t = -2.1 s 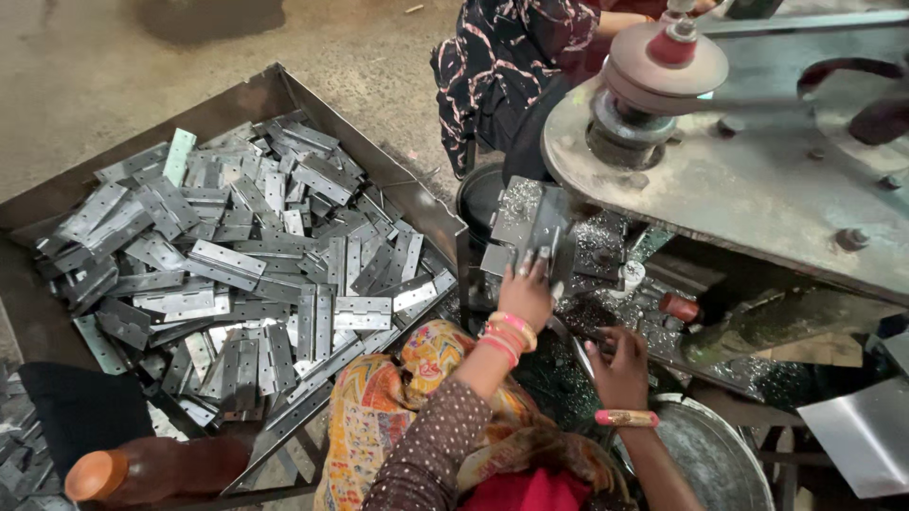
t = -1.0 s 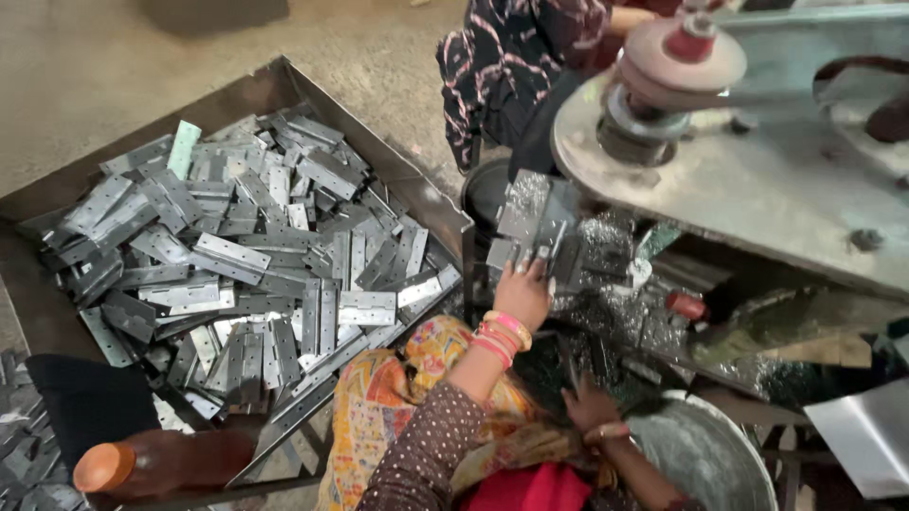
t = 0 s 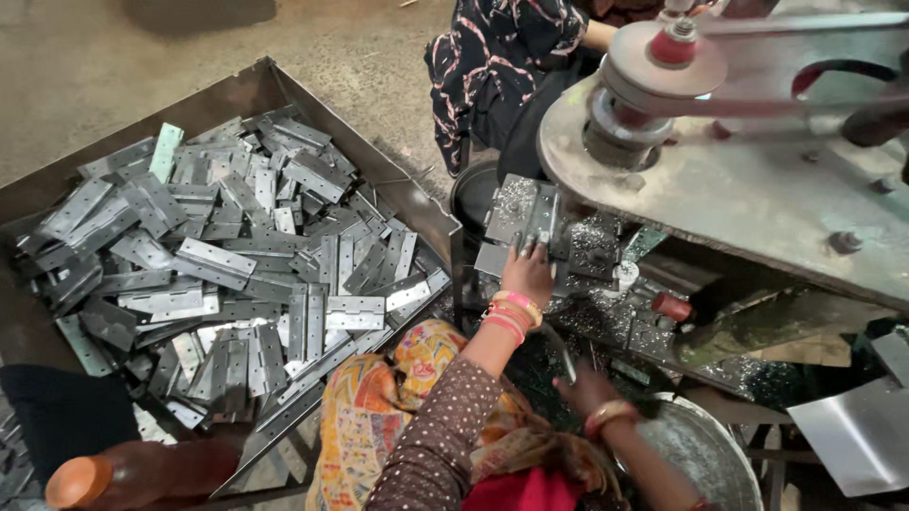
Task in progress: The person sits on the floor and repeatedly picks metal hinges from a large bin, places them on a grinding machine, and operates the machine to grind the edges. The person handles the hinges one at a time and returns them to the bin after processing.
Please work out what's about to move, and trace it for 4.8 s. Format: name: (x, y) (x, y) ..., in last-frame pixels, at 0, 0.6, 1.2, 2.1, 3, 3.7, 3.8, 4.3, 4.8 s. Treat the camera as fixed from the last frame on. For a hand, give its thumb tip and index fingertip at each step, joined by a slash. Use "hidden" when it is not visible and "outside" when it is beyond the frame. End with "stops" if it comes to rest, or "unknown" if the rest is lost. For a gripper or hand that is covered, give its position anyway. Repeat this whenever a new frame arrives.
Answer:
steel hinge: hidden hidden hidden (340, 272) (529, 240) hidden hidden hidden hidden
steel hinge: (307, 322) (307, 322) (307, 322) (307, 322) (307, 322) (303, 314) (297, 313) (300, 313) (408, 256)
bent metal machine lever: (565, 362) (565, 363) (588, 340) (576, 345) (572, 349) (589, 343) (591, 343) (580, 345) (564, 351)
left hand: (547, 269)/(543, 262) (549, 252)/(541, 247) (437, 289)/(433, 273) (354, 304)/(331, 286) (537, 294)/(535, 272) (323, 315)/(299, 301) (321, 312)/(296, 301) (305, 314)/(296, 302) (386, 283)/(392, 276)
right hand: (552, 379)/(573, 368) (553, 382)/(576, 374) (575, 362)/(600, 354) (566, 368)/(589, 355) (558, 369)/(583, 358) (580, 371)/(600, 347) (582, 371)/(603, 352) (569, 367)/(590, 346) (555, 374)/(578, 365)

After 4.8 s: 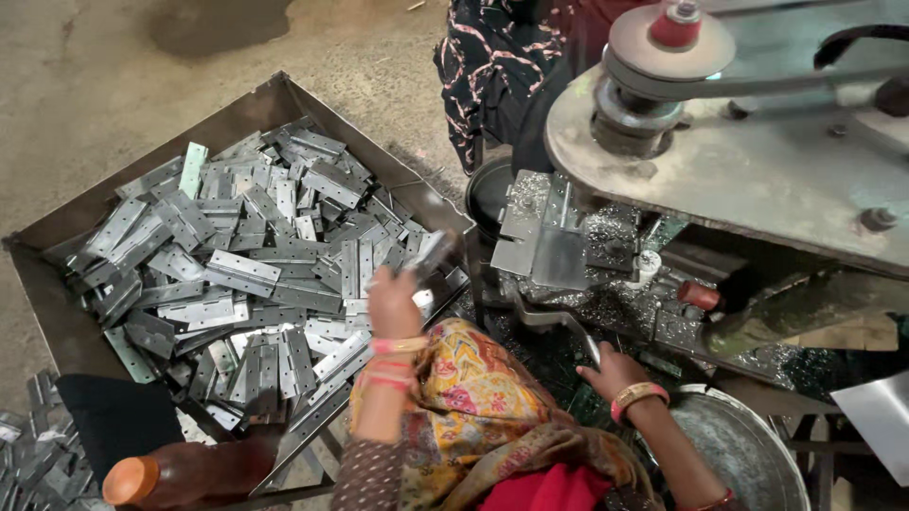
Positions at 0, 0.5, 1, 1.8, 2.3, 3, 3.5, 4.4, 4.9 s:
steel hinge: (425, 258) (543, 254) (557, 223) (560, 226) (558, 224) (555, 222) (556, 228) (554, 212) (556, 236)
bent metal machine lever: (588, 345) (587, 345) (590, 345) (590, 354) (591, 344) (593, 345) (589, 353) (584, 374) (587, 347)
left hand: (405, 285)/(410, 278) (541, 289)/(530, 268) (563, 274)/(551, 269) (562, 279)/(554, 273) (559, 281)/(552, 275) (557, 270)/(555, 264) (560, 273)/(554, 266) (557, 244)/(556, 232) (557, 303)/(550, 295)
right hand: (579, 368)/(604, 359) (577, 369)/(601, 358) (580, 369)/(604, 358) (581, 374)/(602, 361) (579, 372)/(605, 359) (579, 369)/(606, 358) (578, 377)/(604, 365) (576, 388)/(588, 376) (596, 351)/(618, 329)

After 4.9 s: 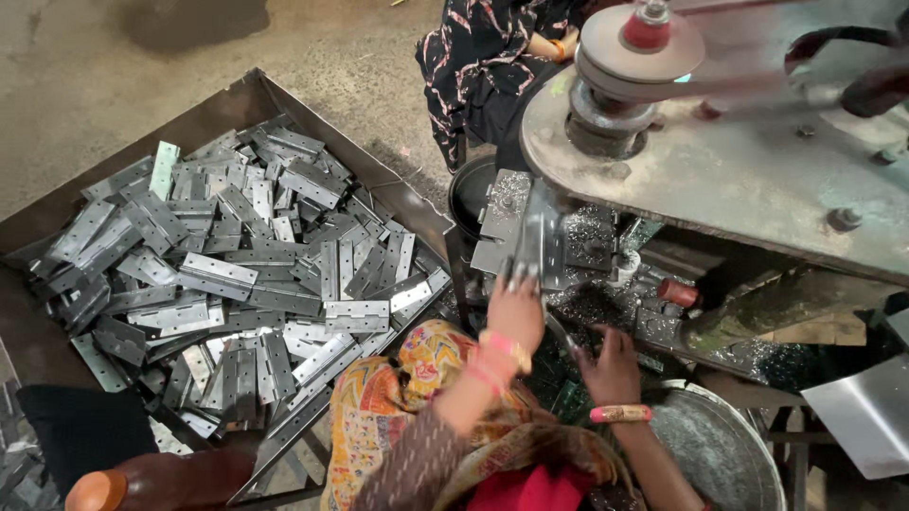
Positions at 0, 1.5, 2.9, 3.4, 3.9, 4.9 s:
steel hinge: (537, 234) (539, 224) (538, 218) (539, 217) (538, 215) hidden
bent metal machine lever: (568, 345) (574, 345) (567, 368) (573, 351) (575, 347) (600, 338)
left hand: (538, 301)/(532, 293) (542, 267)/(534, 259) (540, 265)/(536, 258) (545, 259)/(543, 253) (538, 264)/(538, 259) (377, 288)/(381, 278)
right hand: (577, 348)/(599, 326) (584, 346)/(596, 331) (560, 378)/(580, 366) (565, 370)/(585, 358) (566, 375)/(585, 356) (594, 361)/(613, 342)

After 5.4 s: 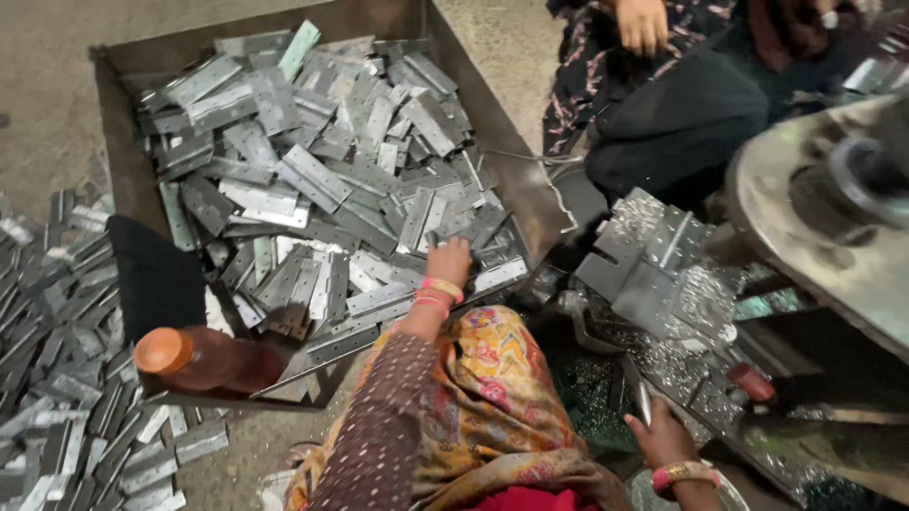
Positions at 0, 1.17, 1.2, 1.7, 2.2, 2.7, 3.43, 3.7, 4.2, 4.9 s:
steel hinge: (480, 231) (656, 260) (656, 261) (654, 261) (651, 257) (653, 259) (652, 253) (650, 245) (649, 248) (668, 264)
bent metal machine lever: (641, 397) (620, 388) (620, 388) (616, 396) (606, 406) (605, 407) (601, 404) (620, 385) (619, 392) (630, 401)
left hand: (472, 253)/(467, 245) (632, 316)/(625, 300) (631, 316)/(625, 301) (619, 322)/(623, 300) (623, 305)/(624, 295) (620, 318)/(625, 292) (630, 302)/(635, 290) (625, 285)/(623, 284) (625, 292)/(622, 288) (651, 320)/(653, 303)
right hand: (627, 415)/(650, 402) (603, 409)/(629, 407) (602, 409)/(627, 407) (597, 407)/(623, 407) (589, 410)/(605, 417) (589, 409)/(611, 406) (588, 415)/(607, 411) (600, 406)/(623, 405) (604, 406)/(633, 394) (654, 389)/(683, 383)

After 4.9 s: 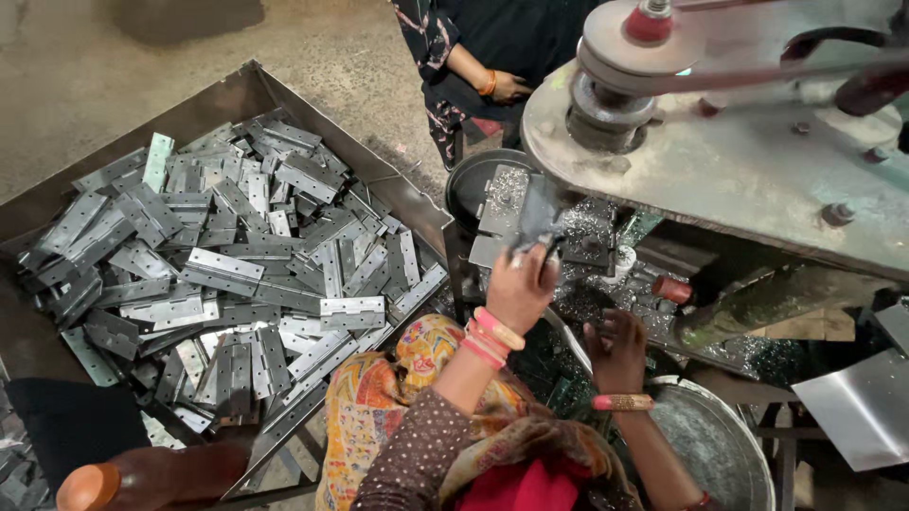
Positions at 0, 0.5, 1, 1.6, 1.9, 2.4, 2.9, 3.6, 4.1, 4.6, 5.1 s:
steel hinge: (352, 312) (352, 312) (352, 312) (352, 312) (352, 312) (352, 312) (352, 312) (365, 308) (384, 266) (532, 231) (532, 219)
bent metal machine lever: (574, 348) (574, 345) (565, 365) (565, 364) (569, 345) (565, 358) (568, 356) (595, 342) (571, 343) (563, 338) (563, 362)
left hand: (550, 270)/(546, 255) (531, 296)/(519, 272) (534, 279)/(530, 261) (535, 260)/(529, 256) (535, 272)/(533, 260) (538, 268)/(537, 262) (542, 260)/(539, 260) (381, 299)/(391, 290) (393, 282)/(397, 275) (536, 300)/(523, 275) (536, 274)/(530, 263)
right hand: (588, 328)/(609, 312) (583, 330)/(599, 314) (550, 383)/(576, 356) (551, 377)/(573, 360) (556, 371)/(580, 357) (552, 375)/(575, 356) (557, 378)/(570, 356) (584, 365)/(608, 351) (561, 365)/(585, 354) (556, 366)/(578, 353) (556, 378)/(575, 367)

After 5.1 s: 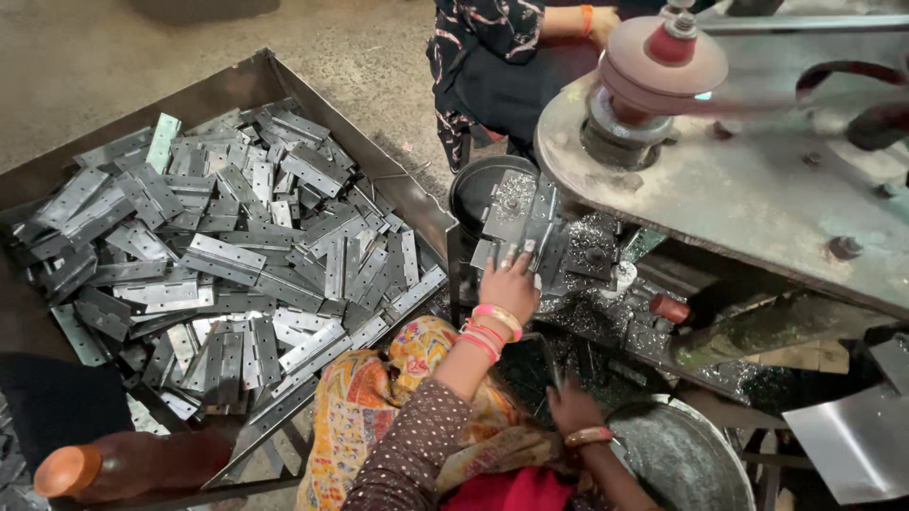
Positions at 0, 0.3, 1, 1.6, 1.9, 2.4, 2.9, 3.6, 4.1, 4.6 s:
bent metal machine lever: (555, 373) (561, 360) (562, 364) (563, 360) (559, 375) (562, 355) (565, 357) (565, 355) (562, 349) (555, 373)
left hand: (536, 284)/(530, 273) (536, 289)/(533, 273) (534, 280)/(533, 262) (539, 269)/(538, 256) (542, 253)/(538, 249) (539, 254)/(538, 250) (537, 265)/(536, 261) (550, 276)/(549, 258) (536, 305)/(527, 278) (535, 290)/(529, 278)
right hand: (548, 389)/(567, 380) (547, 379)/(571, 370) (548, 380)/(571, 364) (548, 379)/(572, 365) (547, 386)/(569, 376) (552, 378)/(574, 368) (554, 374)/(577, 351) (575, 344)/(598, 327) (571, 344)/(591, 327) (543, 393)/(566, 376)

